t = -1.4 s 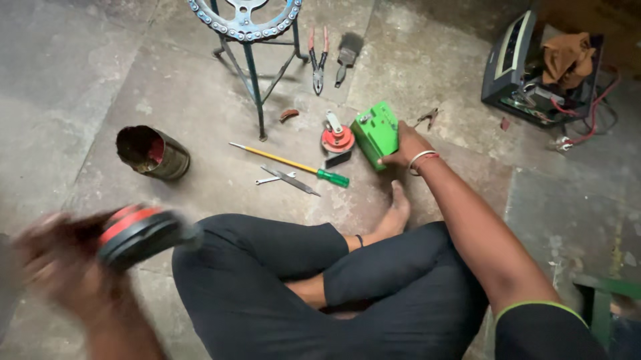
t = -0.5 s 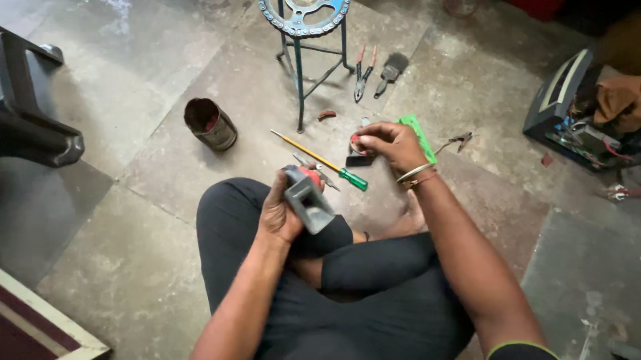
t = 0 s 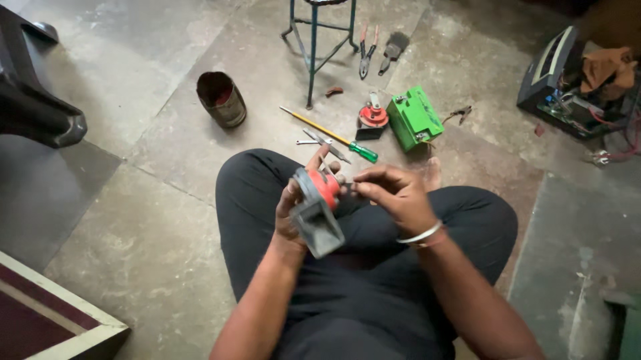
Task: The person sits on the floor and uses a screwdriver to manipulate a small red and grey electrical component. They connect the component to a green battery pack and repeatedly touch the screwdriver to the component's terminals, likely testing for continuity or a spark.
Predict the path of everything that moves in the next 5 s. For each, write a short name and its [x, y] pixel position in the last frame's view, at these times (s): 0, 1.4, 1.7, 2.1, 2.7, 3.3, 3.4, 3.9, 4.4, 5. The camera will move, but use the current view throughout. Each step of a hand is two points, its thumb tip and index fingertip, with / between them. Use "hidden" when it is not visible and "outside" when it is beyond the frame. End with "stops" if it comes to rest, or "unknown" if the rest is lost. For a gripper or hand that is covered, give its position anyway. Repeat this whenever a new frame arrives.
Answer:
red and grey horn: [319, 205] [295, 139] [273, 142] [269, 139] [262, 117] [278, 121] [280, 121] [276, 118] [267, 147] [257, 144]
left hand: [284, 182]/[327, 149] [292, 149]/[278, 130] [257, 131]/[263, 112] [268, 110]/[288, 97] [273, 113]/[238, 105] [279, 117]/[256, 118] [282, 118]/[257, 118] [276, 118]/[260, 106] [260, 146]/[257, 131] [278, 168]/[246, 148]
right hand: [364, 188]/[359, 181] [340, 134]/[333, 135] [311, 144]/[308, 143] [283, 108]/[279, 101] [309, 104]/[306, 104] [312, 103]/[309, 103] [309, 103]/[306, 100] [295, 105]/[295, 104] [282, 126]/[278, 122] [287, 150]/[286, 145]

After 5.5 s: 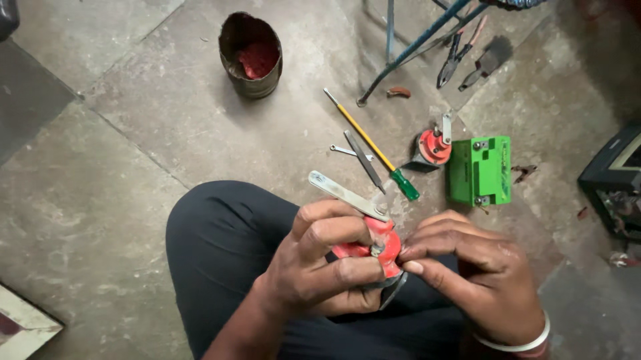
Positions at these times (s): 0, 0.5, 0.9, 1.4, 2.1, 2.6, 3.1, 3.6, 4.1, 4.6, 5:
red and grey horn: [371, 250] [370, 241] [378, 246] [380, 245] [382, 233] [377, 231] [379, 233] [377, 230] [364, 237] [382, 210] [320, 146]
left hand: [391, 273]/[383, 270] [387, 261]/[382, 260] [394, 267]/[388, 267] [395, 265]/[392, 261] [396, 256]/[393, 248] [394, 255]/[388, 248] [393, 256]/[388, 247] [394, 251]/[384, 245] [387, 263]/[362, 261] [367, 222]/[382, 190] [315, 154]/[304, 129]
right hand: [415, 265]/[410, 253] [415, 256]/[412, 244] [418, 257]/[417, 246] [416, 250]/[416, 245] [413, 242]/[412, 234] [406, 243]/[411, 239] [418, 240]/[413, 234] [417, 237]/[408, 222] [398, 265]/[404, 220] [394, 210]/[400, 191] [401, 164]/[401, 160]

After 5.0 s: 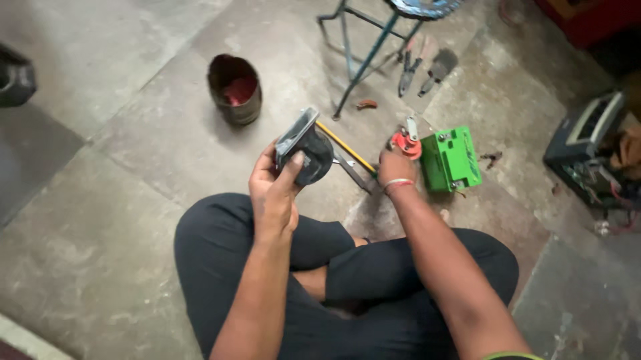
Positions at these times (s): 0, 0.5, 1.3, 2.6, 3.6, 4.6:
red and grey horn: [303, 150] [306, 143] [320, 153] [315, 142] [313, 137] [315, 130]
yellow screwdriver with green handle: [351, 152] [354, 159] [382, 236] [378, 218] [404, 211] [404, 212]
left hand: [299, 157]/[288, 138] [302, 140]/[293, 129] [321, 153]/[305, 137] [308, 156]/[302, 135] [308, 152]/[299, 132] [309, 145]/[295, 129]
right hand: [385, 166]/[385, 163] [379, 179]/[388, 167] [454, 227]/[456, 203] [444, 243]/[454, 224] [469, 248]/[476, 237] [449, 253]/[458, 237]

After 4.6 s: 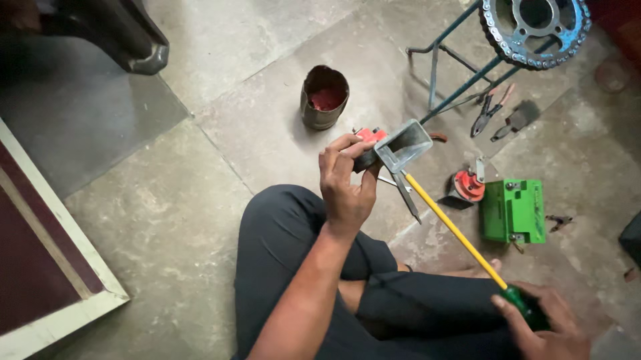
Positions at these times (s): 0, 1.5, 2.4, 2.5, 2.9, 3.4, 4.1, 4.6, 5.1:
red and grey horn: [387, 148] [392, 159] [396, 165] [395, 161] [396, 160] [395, 159] [359, 151] [369, 142] [389, 156]
yellow screwdriver with green handle: [464, 240] [472, 247] [477, 250] [481, 239] [475, 240] [472, 243] [462, 240] [462, 237] [452, 237]
left hand: [377, 161]/[369, 143] [384, 172]/[373, 154] [389, 174]/[378, 157] [388, 174]/[378, 156] [385, 172]/[379, 154] [384, 172]/[380, 151] [357, 154]/[345, 139] [363, 149]/[366, 143] [392, 159]/[373, 144]
right hand: [501, 305]/[513, 289] [516, 320]/[522, 285] [536, 311]/[532, 282] [537, 325]/[531, 292] [529, 310]/[526, 279] [516, 305]/[514, 278] [509, 303]/[499, 269] [512, 316]/[507, 281] [491, 300]/[490, 267]

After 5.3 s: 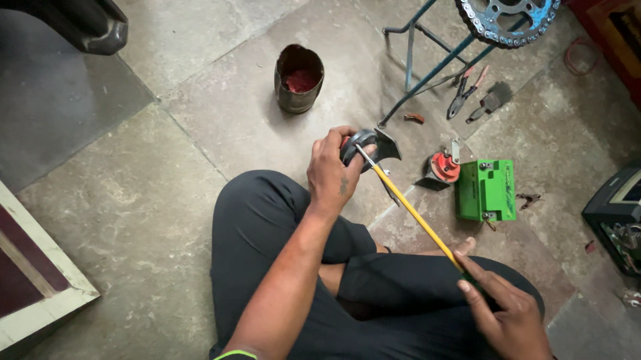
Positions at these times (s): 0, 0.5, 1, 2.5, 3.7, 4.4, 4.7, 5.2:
red and grey horn: [367, 148] [369, 156] [365, 159] [360, 143] [346, 147] [350, 157] stops
yellow screwdriver with green handle: [426, 227] [438, 229] [422, 229] [420, 240] [437, 247] stops
left hand: [373, 148]/[353, 135] [371, 158]/[356, 140] [369, 157]/[356, 142] [361, 150]/[346, 129] [354, 157]/[337, 129] [372, 170]/[356, 139] [371, 167]/[354, 137] [375, 167]/[356, 142]
right hand: [462, 287]/[462, 255] [478, 288]/[477, 255] [453, 288]/[455, 256] [449, 295]/[446, 255] [456, 314]/[461, 278] [461, 324]/[465, 283] [460, 319]/[466, 276] [464, 319]/[465, 276]

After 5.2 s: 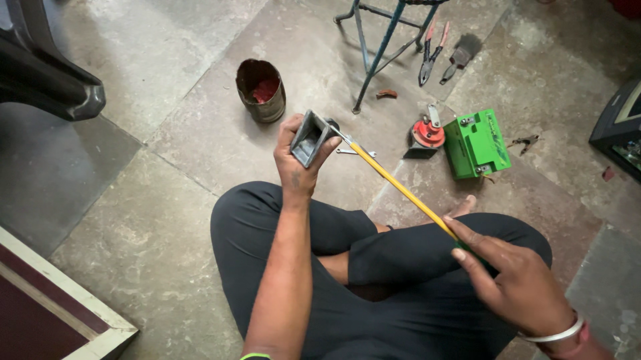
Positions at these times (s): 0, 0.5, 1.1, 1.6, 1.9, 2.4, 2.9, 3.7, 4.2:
red and grey horn: [312, 138] [318, 148] [296, 141] [312, 140] [328, 148] [315, 146] [287, 132] [318, 161] [330, 173]
yellow screwdriver with green handle: [411, 197] [407, 219] [396, 207] [414, 198] [420, 205] [414, 201] [341, 125] [410, 71] [492, 131]
small silver wrench: [355, 152] [355, 152] [355, 152] [355, 152] [355, 152] [355, 152] [348, 151] [360, 129] [379, 148]
left hand: [340, 140]/[315, 123] [336, 146]/[318, 132] [320, 137]/[293, 123] [332, 142]/[311, 120] [343, 149]/[327, 129] [333, 139]/[316, 120] [281, 129]/[280, 120] [338, 161]/[322, 144] [342, 169]/[337, 156]
right hand: [457, 257]/[447, 216] [449, 266]/[430, 245] [451, 253]/[425, 240] [456, 247]/[455, 220] [461, 254]/[460, 225] [466, 242]/[436, 238] [358, 164]/[359, 155] [384, 122]/[387, 104] [415, 161]/[423, 155]

